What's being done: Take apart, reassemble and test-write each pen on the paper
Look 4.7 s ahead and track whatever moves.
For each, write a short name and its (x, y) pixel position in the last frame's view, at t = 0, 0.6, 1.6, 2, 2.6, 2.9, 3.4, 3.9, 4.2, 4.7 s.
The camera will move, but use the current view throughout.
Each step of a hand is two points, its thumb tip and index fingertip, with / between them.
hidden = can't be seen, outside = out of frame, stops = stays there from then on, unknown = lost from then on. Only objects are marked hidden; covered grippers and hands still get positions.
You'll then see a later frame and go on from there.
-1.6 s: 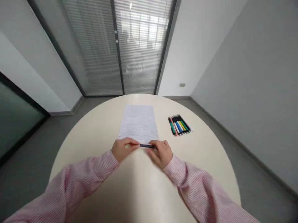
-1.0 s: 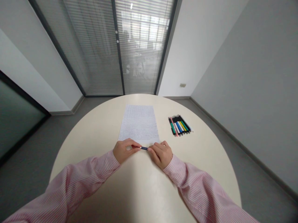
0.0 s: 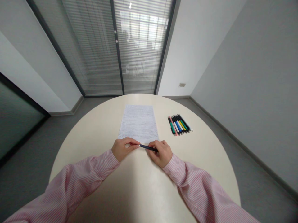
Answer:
dark blue pen: (149, 147) (152, 141) (158, 133) (159, 134) (154, 131) (160, 134) stops
left hand: (138, 146)/(139, 144) (138, 143)/(138, 142) (139, 154)/(129, 159) (139, 154)/(129, 159) (139, 151)/(143, 144) stops
right hand: (148, 150)/(149, 148) (154, 141)/(156, 136) (168, 118)/(165, 132) (167, 119)/(166, 132) (163, 121)/(150, 128) (149, 132)/(151, 131) (148, 132)/(153, 138) stops

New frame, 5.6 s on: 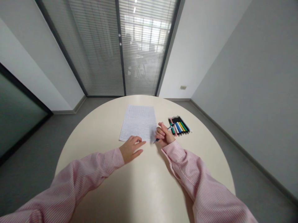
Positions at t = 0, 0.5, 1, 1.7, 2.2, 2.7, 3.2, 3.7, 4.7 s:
dark blue pen: (164, 133) (161, 137) (183, 120) (186, 124) (187, 123) (187, 123) (187, 123) (187, 123) hidden
left hand: (142, 150)/(147, 143) (142, 150)/(147, 143) (142, 150)/(146, 143) (142, 150)/(146, 143) (142, 152)/(140, 153) (141, 154)/(139, 156) (142, 154)/(139, 156) (142, 154)/(139, 156) (140, 146)/(141, 147)
right hand: (163, 121)/(159, 127) (166, 121)/(161, 134) (193, 115)/(190, 116) (193, 127)/(190, 126) (144, 157)/(142, 152) (142, 158)/(143, 155) (142, 158)/(143, 155) (153, 143)/(151, 143) (176, 125)/(183, 121)

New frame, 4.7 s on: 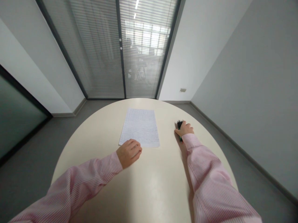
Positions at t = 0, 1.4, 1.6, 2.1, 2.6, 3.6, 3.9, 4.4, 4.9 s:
bunch of colored pens: (181, 128) (113, 129) (113, 129) (111, 130) stops
left hand: (141, 152)/(141, 152) (116, 123)/(114, 117) (113, 124)/(110, 117) (109, 127)/(103, 121) (104, 124)/(104, 118) (108, 129)/(112, 121) (107, 126)/(108, 123) (109, 124)/(106, 116) (107, 128)/(106, 119)
right hand: (177, 129)/(183, 124) (111, 134)/(117, 119) (111, 134)/(115, 122) (110, 144)/(115, 130) (111, 147)/(112, 133) (117, 140)/(114, 137) (116, 141)/(112, 137) stops

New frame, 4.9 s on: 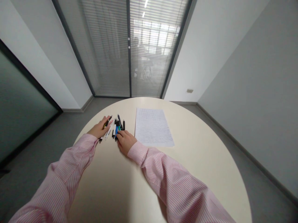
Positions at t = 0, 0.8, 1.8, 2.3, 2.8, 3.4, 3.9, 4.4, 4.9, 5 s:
left hand: (110, 126)/(110, 117) (118, 129)/(120, 121) (106, 143)/(110, 124) (112, 142)/(115, 126) (111, 133)/(113, 122) (104, 125)/(104, 119) (99, 126)/(98, 120) (130, 139)/(137, 134) (143, 169)/(153, 155) (143, 169)/(152, 154)
right hand: (118, 141)/(116, 136) (116, 143)/(114, 130) (110, 151)/(114, 135) (115, 143)/(115, 135) (117, 141)/(115, 135) (119, 141)/(118, 135) (119, 141)/(118, 135) (138, 165)/(132, 156) (147, 173)/(141, 160) (147, 172)/(141, 159)

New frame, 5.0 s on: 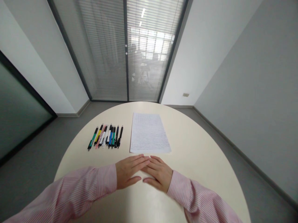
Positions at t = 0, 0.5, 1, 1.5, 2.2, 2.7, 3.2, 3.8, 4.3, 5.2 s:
black pen: (120, 137) (120, 137) (120, 137) (120, 137) (120, 137) (120, 137) (120, 138) (131, 137) (147, 151) (149, 152)
left hand: (140, 179)/(149, 163) (139, 169)/(146, 157) (137, 161)/(141, 152) (139, 171)/(146, 158) (139, 170)/(144, 156) (140, 171)/(145, 157) (124, 131)/(119, 131) (128, 131)/(125, 127) (139, 153)/(138, 148) (136, 152)/(137, 147)
right hand: (144, 182)/(138, 167) (145, 178)/(141, 164) (146, 177)/(141, 164) (146, 177)/(141, 164) (146, 177)/(141, 165) (146, 177)/(141, 165) (147, 177)/(141, 166) (148, 175)/(143, 162) (161, 153)/(159, 154) (164, 151)/(161, 152)

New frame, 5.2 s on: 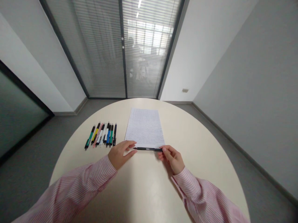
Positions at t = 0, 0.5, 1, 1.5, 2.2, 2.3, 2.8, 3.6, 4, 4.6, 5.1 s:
black pen: (149, 149) (150, 149) (149, 152) (149, 150) (149, 150) (149, 150) (150, 150) (152, 148) (152, 148) (151, 149) (151, 166)
left hand: (135, 150)/(136, 145) (136, 149)/(136, 148) (136, 151)/(135, 156) (136, 150)/(137, 145) (139, 153)/(138, 147) (138, 153)/(138, 147) (137, 148)/(135, 145) (131, 146)/(134, 144) (131, 146)/(133, 145) (135, 149)/(137, 146) (139, 158)/(140, 158)
right hand: (163, 148)/(161, 148) (161, 148)/(159, 154) (159, 149)/(157, 153) (160, 148)/(158, 153) (160, 149)/(158, 152) (161, 148)/(158, 152) (161, 148)/(159, 151) (163, 147)/(161, 151) (163, 147)/(160, 151) (162, 147)/(159, 152) (153, 174)/(145, 160)

